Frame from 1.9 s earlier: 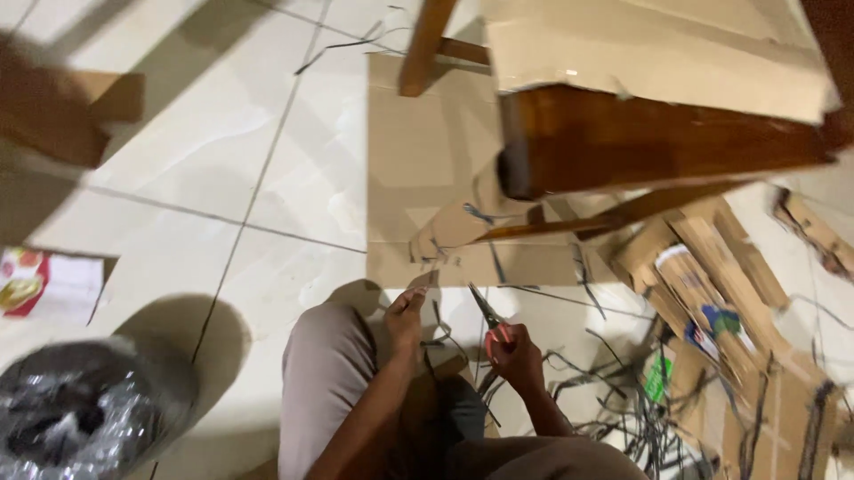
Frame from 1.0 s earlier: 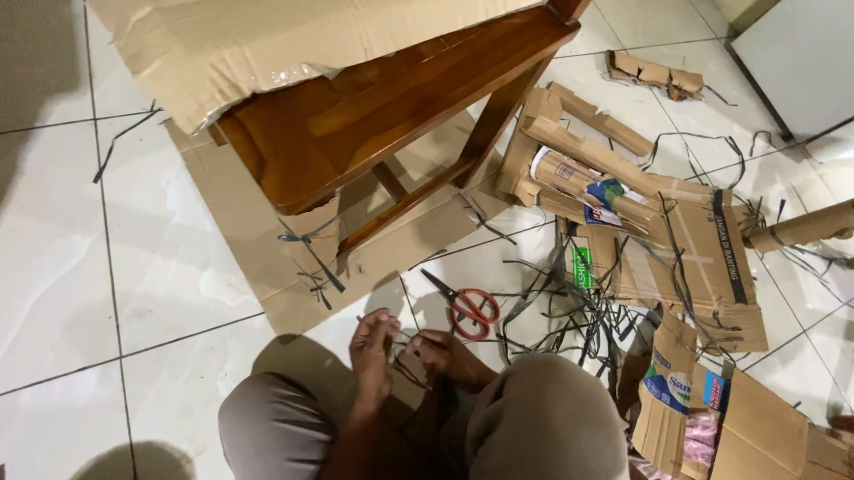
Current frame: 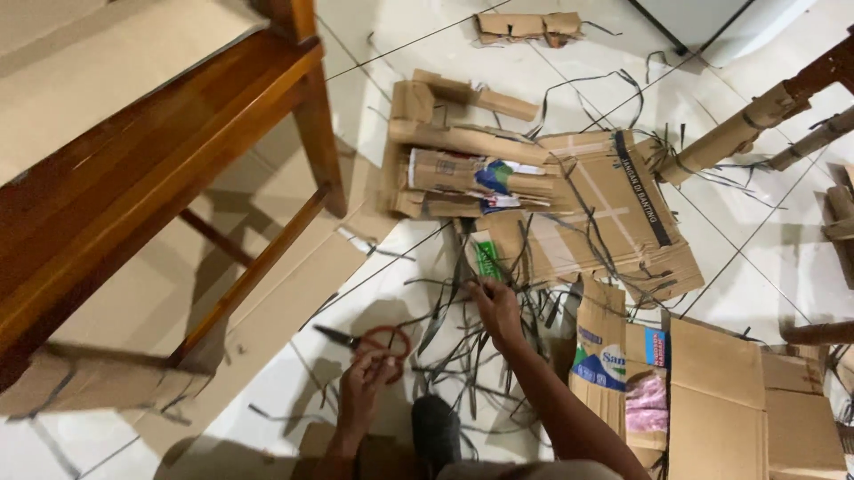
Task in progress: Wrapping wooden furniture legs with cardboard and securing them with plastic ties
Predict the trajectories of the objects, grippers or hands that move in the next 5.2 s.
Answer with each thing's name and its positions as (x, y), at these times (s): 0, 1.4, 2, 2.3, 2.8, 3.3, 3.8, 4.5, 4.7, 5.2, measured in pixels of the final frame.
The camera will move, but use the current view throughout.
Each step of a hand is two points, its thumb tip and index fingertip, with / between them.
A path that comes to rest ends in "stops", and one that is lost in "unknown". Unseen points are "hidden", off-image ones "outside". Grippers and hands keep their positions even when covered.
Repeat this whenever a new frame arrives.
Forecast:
folded brown cardboard strip with blue-green print: (480, 177) (480, 177) (487, 177) (480, 218) (466, 246) (422, 268) (337, 349) (338, 345) (334, 342) (342, 335)
white and red printed cardboard strip: hidden (466, 149) (466, 149) (488, 198) (453, 265) (448, 252) (463, 292) stops
left hand: (391, 364)/(394, 359) (388, 373)/(393, 373) (423, 325)/(424, 324) (418, 317)/(424, 318) (404, 336)/(410, 328) (374, 365)/(369, 342) (329, 383)/(324, 359) (338, 385)/(302, 350) (334, 385)/(296, 347) (341, 374)/(312, 345)
right hand: (470, 286)/(480, 302) (477, 222)/(468, 246) (483, 200)/(483, 188) (466, 233)/(458, 231) (454, 262)/(461, 260) (444, 276)/(442, 285) (375, 342)/(371, 355) (382, 360)/(369, 349) (376, 361)/(366, 349) (368, 361)/(371, 336)

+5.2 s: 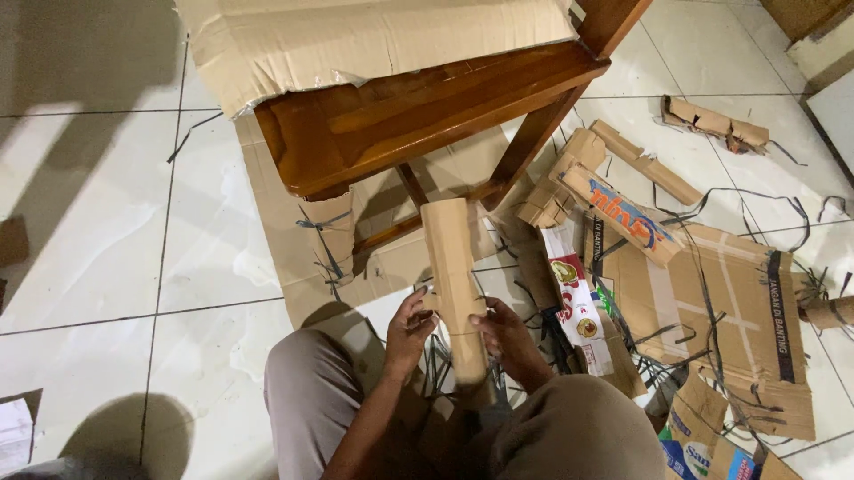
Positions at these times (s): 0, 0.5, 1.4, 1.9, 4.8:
folded brown cardboard strip with blue-green print: (455, 291) (466, 292) (442, 231) (427, 208) (395, 222)
left hand: (438, 321)/(424, 288) (355, 287)/(322, 277) (360, 273)/(325, 258) (422, 271)/(421, 256) (345, 236)/(355, 209)
right hand: (471, 319)/(475, 304) (481, 318)/(488, 304) (475, 229)/(468, 225) (443, 192)/(433, 182) (417, 233)/(421, 215)

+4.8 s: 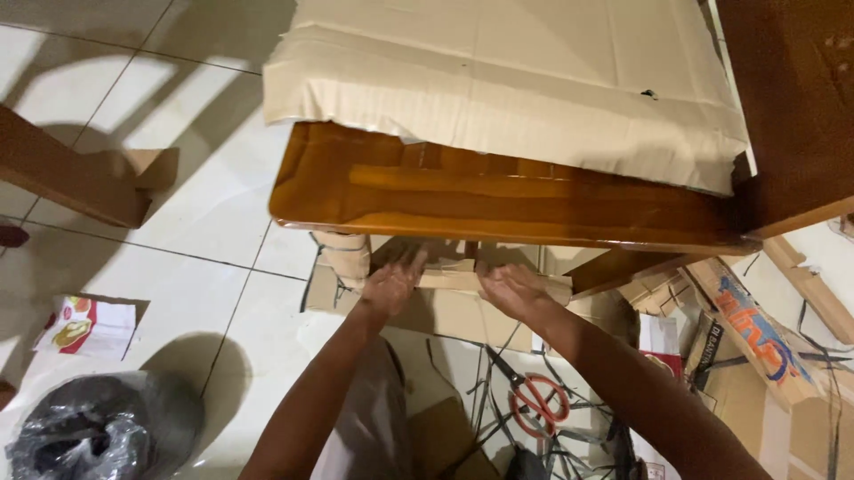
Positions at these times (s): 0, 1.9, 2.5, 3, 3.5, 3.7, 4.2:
folded brown cardboard strip with blue-green print: (456, 277) (468, 274) (473, 272) (477, 270) (453, 271) (451, 272) (454, 279)
left hand: (408, 274)/(425, 250) (446, 290)/(434, 252) (453, 282)/(438, 259) (451, 280)/(445, 258) (480, 273)/(483, 266) (472, 272)/(474, 270) (482, 278)/(481, 270)
right hand: (476, 296)/(488, 278) (460, 287)/(459, 267) (508, 285)/(509, 269) (542, 269)/(542, 279) (525, 279)/(529, 280) (526, 266)/(527, 272) (524, 291)/(522, 276)

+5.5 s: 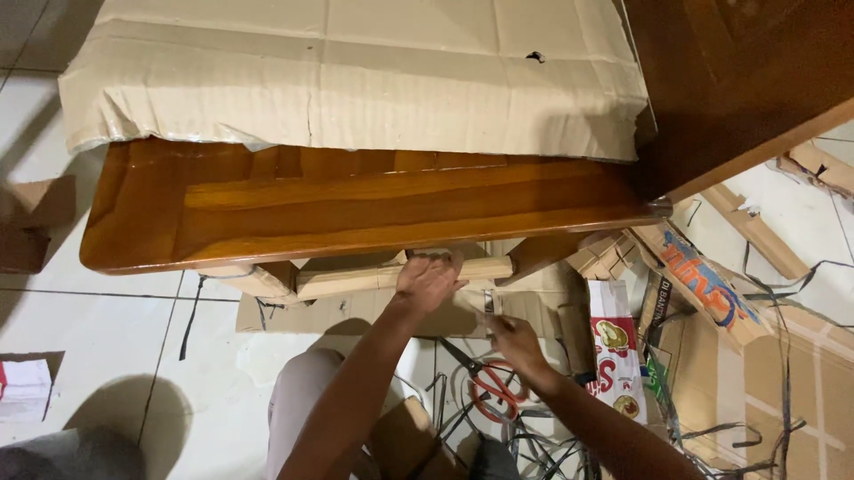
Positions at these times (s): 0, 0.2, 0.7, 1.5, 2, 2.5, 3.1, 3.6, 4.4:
folded brown cardboard strip with blue-green print: (400, 276) (393, 281) stops
black plastic tie: (490, 312) (472, 305) (463, 302) (466, 296) (460, 293) (463, 291) (461, 279) stops
left hand: (464, 281)/(445, 249) (443, 282)/(432, 259) (448, 294)/(437, 258) (462, 287)/(453, 263) (466, 259)/(452, 289) (472, 267)/(449, 278) (458, 270)/(434, 289) (457, 265)/(443, 285) (455, 272)/(446, 283)
right hand: (480, 316)/(478, 331) (474, 289)/(473, 298) (473, 293)/(475, 296) (467, 279)/(471, 282) (467, 279)/(467, 279) (466, 281)/(468, 285) (464, 279)/(456, 308) (469, 284)/(457, 290) (471, 265)/(474, 262)

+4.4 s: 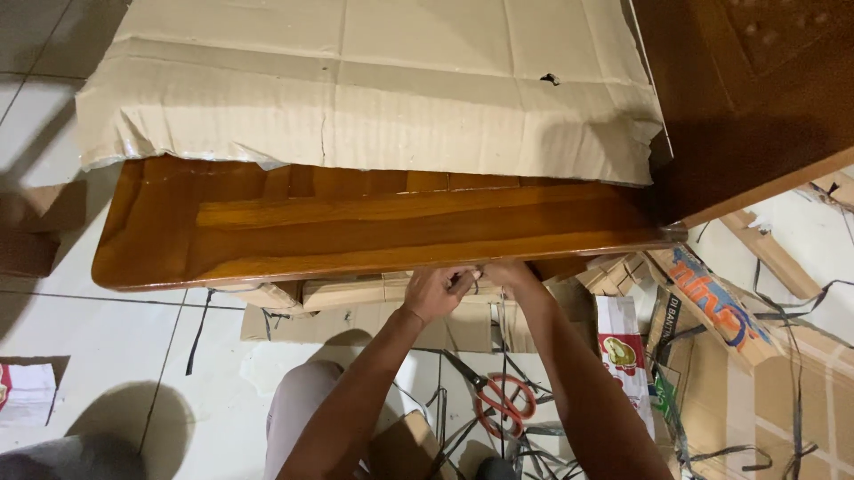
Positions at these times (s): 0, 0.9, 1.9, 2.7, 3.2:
black plastic tie: (478, 280) (489, 295) (474, 288) stops
right hand: (483, 266)/(486, 263) (505, 306)/(492, 308) (465, 293)/(468, 285) (471, 290)/(468, 300) (483, 295)/(482, 293)

